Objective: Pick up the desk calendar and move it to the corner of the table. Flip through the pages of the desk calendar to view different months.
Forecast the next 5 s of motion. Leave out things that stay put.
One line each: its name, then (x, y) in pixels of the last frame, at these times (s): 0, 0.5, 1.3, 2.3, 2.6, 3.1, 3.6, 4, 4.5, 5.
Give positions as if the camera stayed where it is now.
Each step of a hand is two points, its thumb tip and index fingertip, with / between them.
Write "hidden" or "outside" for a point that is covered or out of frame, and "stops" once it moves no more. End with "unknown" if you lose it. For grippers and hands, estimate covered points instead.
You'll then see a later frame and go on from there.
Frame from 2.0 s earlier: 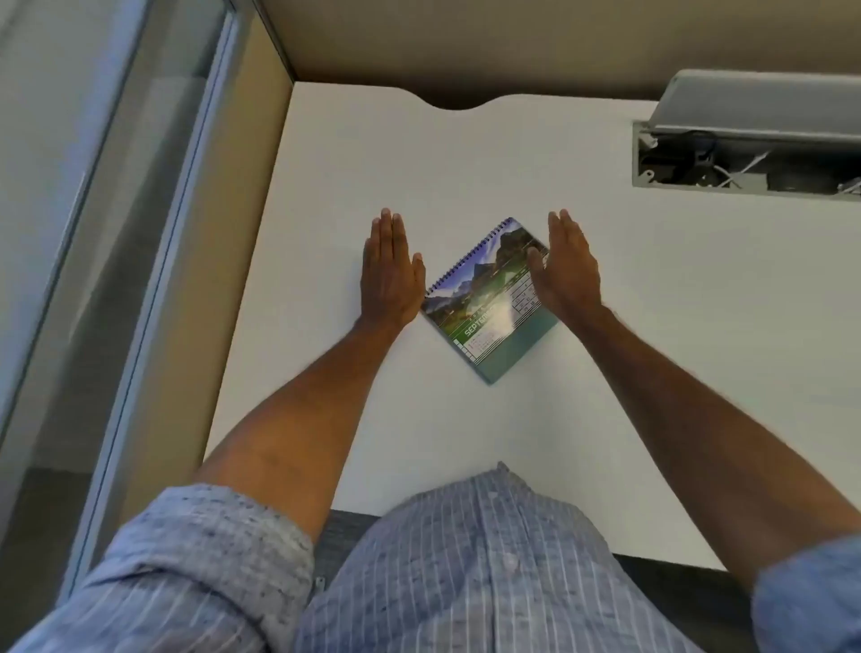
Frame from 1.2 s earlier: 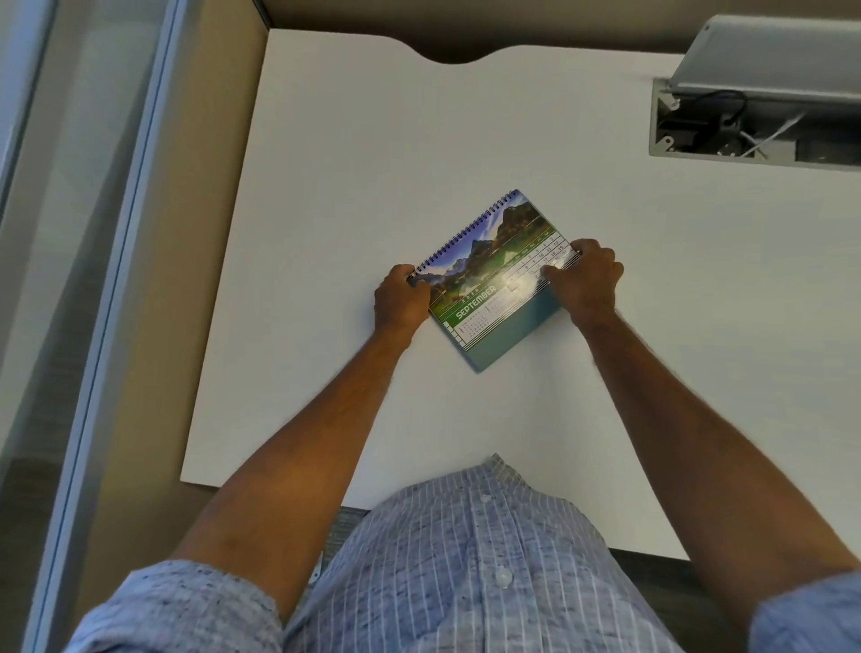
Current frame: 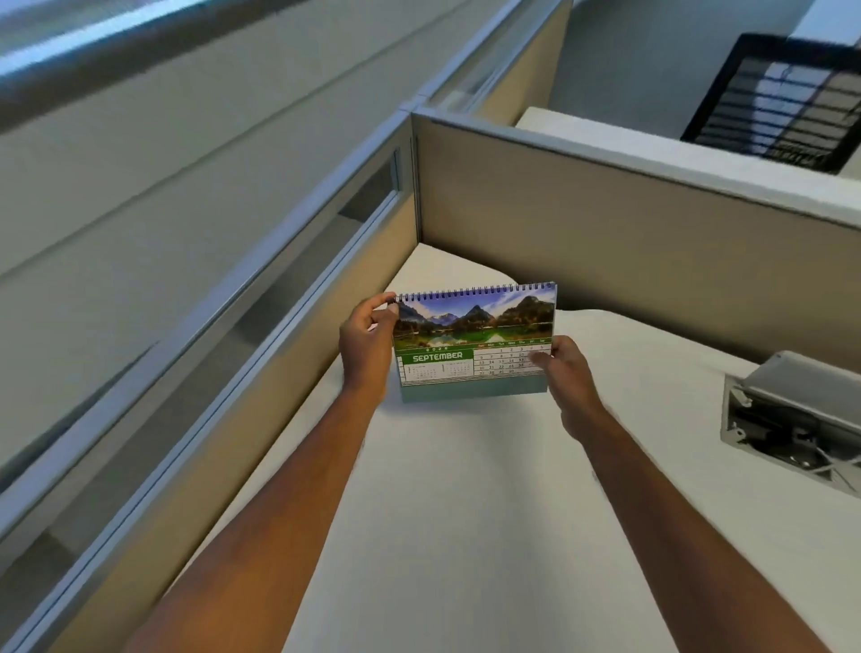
spiral-bound desk calendar: (475, 342) (468, 299) (465, 301) (464, 302) (465, 300) (463, 298) (468, 309) stops
left hand: (388, 306)/(391, 295) (395, 269)/(398, 267) (396, 271)/(393, 282) (394, 270)/(392, 279) (396, 271)/(393, 277) (398, 274)/(405, 268) (400, 287)/(408, 270) (395, 291)/(408, 271) (405, 274)/(408, 269) (404, 279)/(408, 264)
right hand: (534, 353)/(534, 345) (522, 317)/(518, 309) (529, 261)/(527, 297) (522, 266)/(515, 266) (519, 260)/(519, 259) (524, 276)/(515, 263) (537, 294)/(517, 281) stops

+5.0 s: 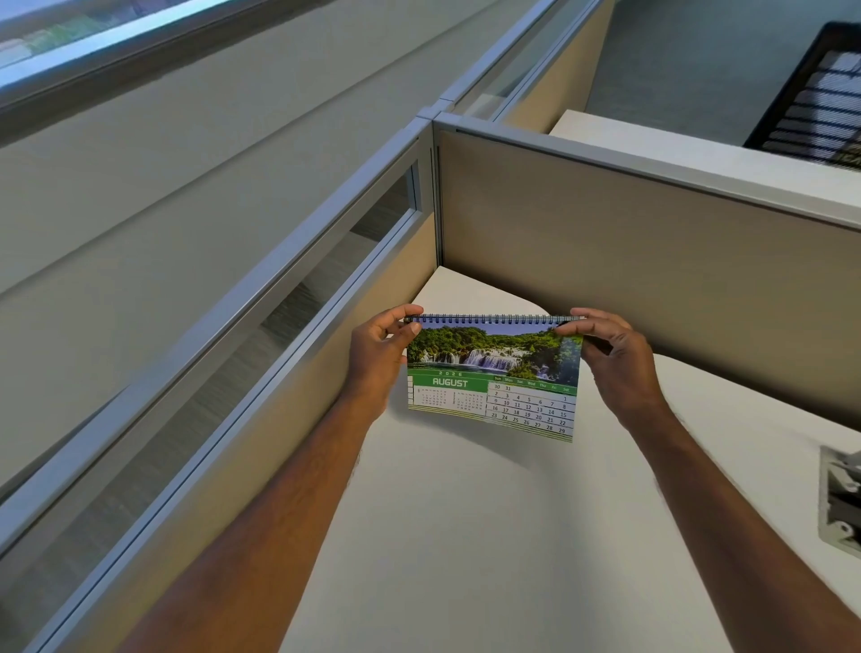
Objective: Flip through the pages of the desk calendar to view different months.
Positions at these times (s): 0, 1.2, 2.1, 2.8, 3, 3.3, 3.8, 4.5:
right hand: (576, 344)/(561, 332) (570, 312)/(560, 344) (559, 299)/(562, 300) (565, 311)/(564, 313) (566, 309)/(570, 292) (570, 320)/(565, 304) (575, 350)/(561, 334) (576, 346)/(560, 333)

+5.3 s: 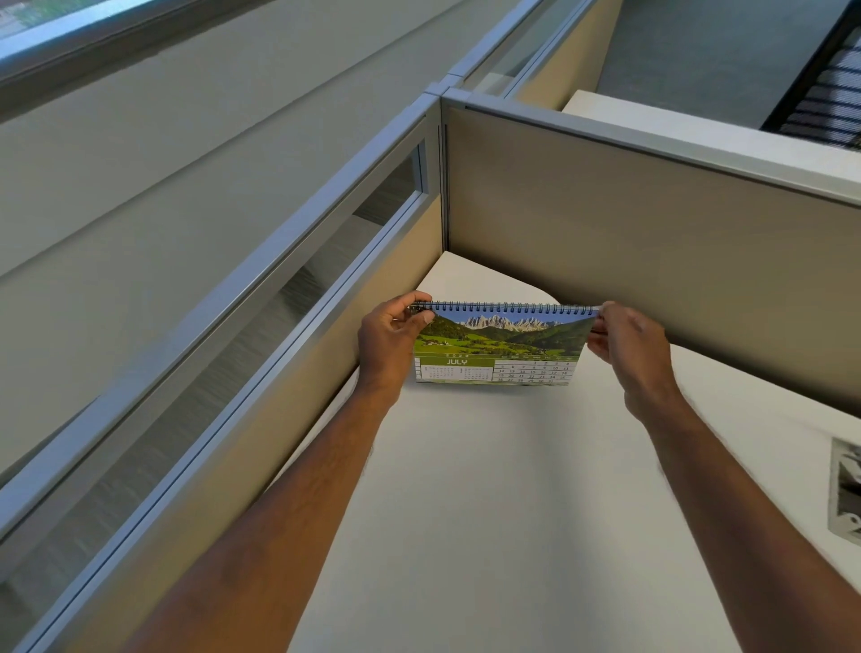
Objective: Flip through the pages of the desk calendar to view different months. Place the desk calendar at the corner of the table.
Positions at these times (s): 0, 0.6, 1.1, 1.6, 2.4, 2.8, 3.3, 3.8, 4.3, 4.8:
right hand: (606, 305)/(587, 318) (586, 298)/(581, 326) (563, 295)/(564, 295) (562, 290)/(574, 298) (579, 311)/(568, 292) (584, 334)/(569, 321) (599, 336)/(573, 329) (476, 311)/(478, 288) (497, 307)/(499, 300) (582, 316)/(577, 307)

